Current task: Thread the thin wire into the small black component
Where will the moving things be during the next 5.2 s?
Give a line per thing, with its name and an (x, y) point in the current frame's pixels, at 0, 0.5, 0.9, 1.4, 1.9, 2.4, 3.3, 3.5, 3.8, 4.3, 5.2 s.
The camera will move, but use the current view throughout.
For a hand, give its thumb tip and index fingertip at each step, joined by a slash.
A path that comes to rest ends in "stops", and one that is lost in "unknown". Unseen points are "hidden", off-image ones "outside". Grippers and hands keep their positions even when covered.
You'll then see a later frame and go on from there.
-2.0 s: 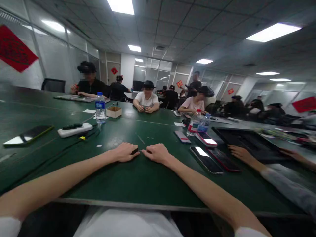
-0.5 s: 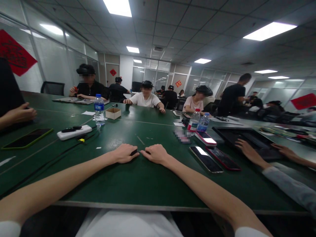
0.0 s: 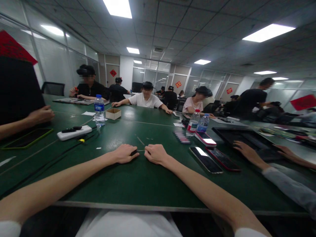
right hand: (145, 151)/(148, 152) (145, 151)/(143, 149) (144, 151)/(141, 148) (143, 150)/(142, 146) (145, 150)/(144, 147) (145, 153)/(141, 148) (146, 153)/(141, 149) (145, 154)/(142, 150) (146, 154)/(141, 149) (145, 155)/(142, 151) (141, 154)/(141, 153)

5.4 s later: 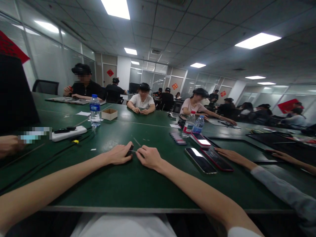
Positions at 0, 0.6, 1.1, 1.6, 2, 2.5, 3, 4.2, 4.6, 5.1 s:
small black component: (129, 152) (131, 151) (129, 145) (130, 146) (130, 146) (131, 146) (129, 147) (130, 152) (130, 149) (129, 150)

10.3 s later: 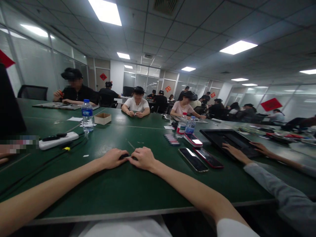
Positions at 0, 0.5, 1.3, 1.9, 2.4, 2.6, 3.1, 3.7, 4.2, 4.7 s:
small black component: (124, 156) (125, 155) (124, 155) (124, 155) (124, 154) (123, 154) (122, 152) (123, 152) (122, 152) (121, 149)
right hand: (129, 159)/(133, 158) (131, 155)/(136, 155) (131, 155)/(137, 155) (131, 154)/(137, 156) (132, 154)/(136, 155) (131, 155)/(136, 156) (132, 152)/(135, 155) stops

